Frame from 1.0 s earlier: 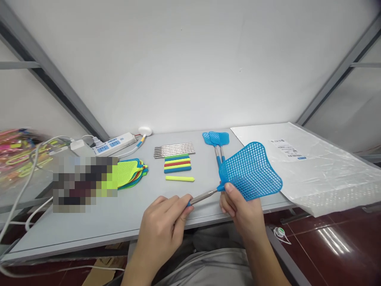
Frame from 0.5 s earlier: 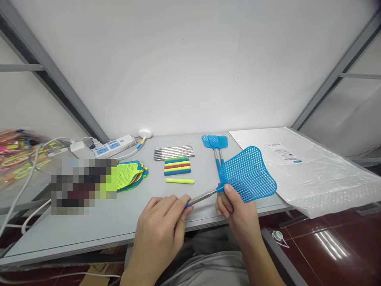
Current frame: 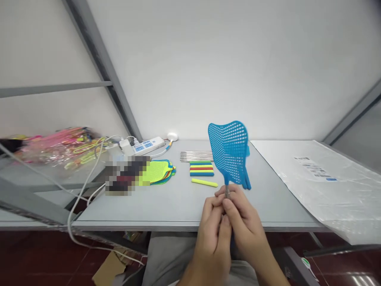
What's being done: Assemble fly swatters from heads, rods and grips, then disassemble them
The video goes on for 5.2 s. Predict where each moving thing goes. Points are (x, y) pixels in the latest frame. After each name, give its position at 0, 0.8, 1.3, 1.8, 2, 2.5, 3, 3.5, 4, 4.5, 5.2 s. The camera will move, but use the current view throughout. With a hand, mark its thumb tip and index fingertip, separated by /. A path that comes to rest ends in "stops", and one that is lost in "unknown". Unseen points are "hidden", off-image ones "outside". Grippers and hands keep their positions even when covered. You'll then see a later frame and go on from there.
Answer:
blue telescopic fly swatter: (227, 181) (182, 214) (169, 211) (180, 206) (184, 207) (158, 196) (208, 182) (234, 170) (227, 165) (220, 162) (240, 169)
left hand: (222, 216)/(229, 208) (186, 218)/(193, 215) (153, 210)/(156, 207) (191, 206)/(199, 205) (205, 209)/(212, 210) (114, 194)/(124, 197) (142, 174)/(150, 175) (162, 156)/(168, 155) (187, 156)/(204, 156) (180, 153)/(191, 156) (200, 160)/(214, 156)
right hand: (227, 201)/(216, 207) (201, 224)/(199, 221) (231, 215)/(228, 210) (233, 213)/(232, 206) (226, 214)/(224, 211) (268, 195)/(265, 192) (322, 194)/(379, 188) (302, 189)/(304, 176) (286, 160)/(264, 169) (305, 163)/(290, 169) (271, 163)/(256, 171)

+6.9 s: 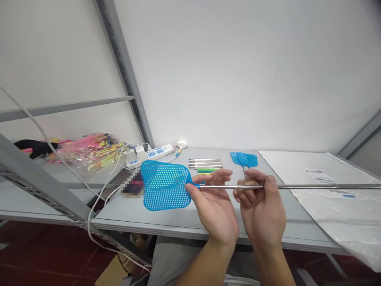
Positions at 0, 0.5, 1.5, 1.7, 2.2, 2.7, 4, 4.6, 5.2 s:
blue telescopic fly swatter: (262, 187) (265, 189) (223, 187) (216, 185) (214, 177) (184, 177) (198, 167) (274, 169) (268, 172)
left hand: (187, 184)/(208, 181) (196, 179)/(218, 178) (132, 175)/(145, 161) (142, 176)/(157, 162) (190, 170)/(203, 160) (157, 167)/(168, 157) (192, 158)/(200, 153) (265, 202)/(266, 188) (258, 200)/(258, 188)
right hand: (270, 176)/(248, 173) (256, 179)/(235, 166) (315, 187)/(300, 190) (293, 184)/(280, 181) (254, 173)/(234, 172) (240, 192)/(237, 191) (220, 197)/(213, 192) (283, 187)/(278, 179) (263, 191)/(259, 184)

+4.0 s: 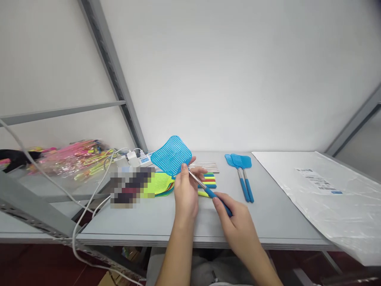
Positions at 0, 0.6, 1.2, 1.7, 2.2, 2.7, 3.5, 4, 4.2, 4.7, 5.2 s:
blue telescopic fly swatter: (190, 172) (268, 170) (264, 173) (261, 174) (260, 173) (259, 173) (245, 172) stops
neon yellow grip: (203, 194) (203, 194) (203, 194) (203, 194) (203, 194) (203, 194) (203, 194) (203, 194) (203, 194) (208, 198) (205, 203)
telescopic metal rod: hidden hidden hidden hidden hidden hidden hidden hidden (200, 164) (197, 150) (212, 184)
blue grip: (207, 186) (207, 186) (207, 186) (207, 186) (207, 186) (207, 186) (207, 186) (207, 186) (204, 190) (205, 194) (204, 190)
left hand: (185, 164)/(194, 158) (260, 204)/(261, 189) (253, 203)/(253, 190) (252, 204)/(252, 193) (253, 204)/(252, 192) (253, 205)/(253, 193) (203, 207)/(205, 195) (205, 210)/(206, 196) (207, 210)/(207, 195) (205, 208)/(205, 195) (202, 210)/(206, 202)
right hand: (215, 202)/(208, 197) (276, 187)/(272, 180) (258, 192)/(254, 186) (256, 194)/(252, 186) (257, 195)/(251, 187) (257, 195)/(251, 187) (227, 196)/(223, 188) (194, 166)/(195, 164) (192, 165)/(192, 162) (194, 153)/(194, 150) (212, 184)/(210, 186)

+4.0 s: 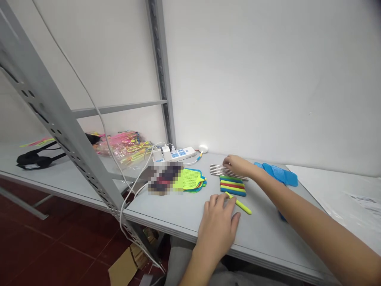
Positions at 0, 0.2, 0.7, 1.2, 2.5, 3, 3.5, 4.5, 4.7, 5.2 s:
neon yellow grip: (239, 204) (239, 204) (240, 202) (236, 207) (240, 215) (251, 204) (256, 212) (256, 210) (258, 211) (251, 219)
telescopic metal rod: hidden (227, 166) (228, 152) (244, 189) (287, 195) (270, 183) (262, 200) (267, 195) (272, 193) (275, 213)
left hand: (237, 214)/(238, 200) (240, 214)/(239, 200) (237, 212)/(237, 198) (233, 213)/(237, 206) (246, 215)/(246, 221) (261, 205)/(264, 210) (268, 211)/(272, 214) (267, 208)/(271, 209) (267, 209)/(271, 216) (204, 190)/(238, 188)
right hand: (223, 168)/(223, 166) (219, 166)/(219, 162) (226, 155)/(225, 152) (245, 189)/(242, 191) (282, 180)/(284, 182) (271, 183)/(266, 172) (268, 175)/(269, 197) (263, 176)/(263, 193) (277, 168)/(274, 187) (313, 184)/(307, 205)

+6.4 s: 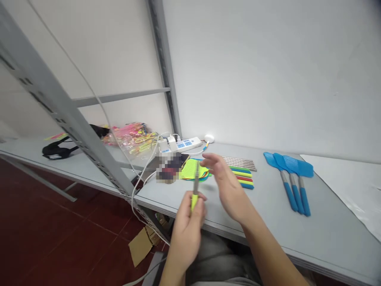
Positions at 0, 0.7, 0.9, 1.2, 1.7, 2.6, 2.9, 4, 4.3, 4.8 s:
neon yellow grip: (194, 207) (172, 205) (187, 214) (247, 232) (264, 252) (266, 260) (269, 258) (238, 218) (224, 229) (173, 215)
telescopic metal rod: (196, 180) (172, 184) (187, 184) (257, 206) (293, 239) (295, 250) (291, 247) (280, 224) (266, 233) (267, 227)
neon yellow swatter head: (192, 169) (199, 178) (243, 165) (347, 186) (374, 217) (380, 224) (358, 215) (361, 234) (346, 241) outside
left hand: (200, 199)/(204, 202) (176, 196)/(183, 199) (190, 199)/(198, 203) (256, 226)/(264, 235) (289, 257)/(292, 252) (295, 267)/(293, 257) (292, 265)/(285, 252) (276, 225)/(282, 242) (268, 222)/(271, 251) (208, 207)/(200, 233)
right hand: (215, 165)/(203, 157) (211, 183)/(201, 178) (255, 180)/(249, 172) (342, 206)/(350, 224) (355, 231)/(351, 249) (336, 229)/(330, 238) (322, 223)/(326, 244) (304, 221)/(295, 226) (287, 226)/(282, 233) outside/(371, 235)

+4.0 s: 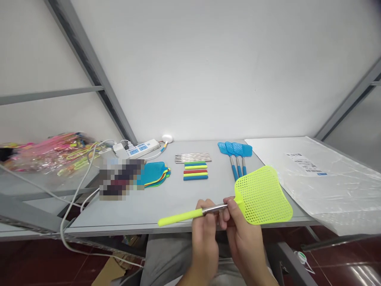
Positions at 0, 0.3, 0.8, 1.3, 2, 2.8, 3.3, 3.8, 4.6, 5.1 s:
neon yellow grip: (180, 217) (168, 233) (89, 246) (76, 237) (42, 246) (98, 233) (38, 242) (28, 250) (98, 226) (151, 213)
telescopic metal rod: (215, 209) (206, 221) (202, 217) (210, 207) (226, 207) (251, 212) (222, 206) (205, 209) (247, 199) (266, 194)
neon yellow swatter head: (263, 196) (255, 204) (299, 194) (328, 184) (354, 171) (359, 172) (362, 173) (350, 179) (359, 184) (349, 185)
left hand: (211, 211)/(219, 223) (206, 210)/(210, 235) (145, 218)/(140, 249) (139, 209)/(145, 233) (123, 213)/(133, 240) (162, 210)/(171, 237) (119, 212)/(128, 236) (85, 223)/(94, 249) (161, 208)/(183, 203) (163, 206)/(181, 194)
right hand: (230, 199)/(226, 205) (220, 209)/(219, 215) (272, 192)/(268, 194) (262, 194)/(256, 192) (303, 185)/(298, 194) (263, 206)/(251, 210) (280, 192)/(271, 196) (302, 184)/(294, 188) (255, 194)/(248, 196) (258, 192)/(252, 192)

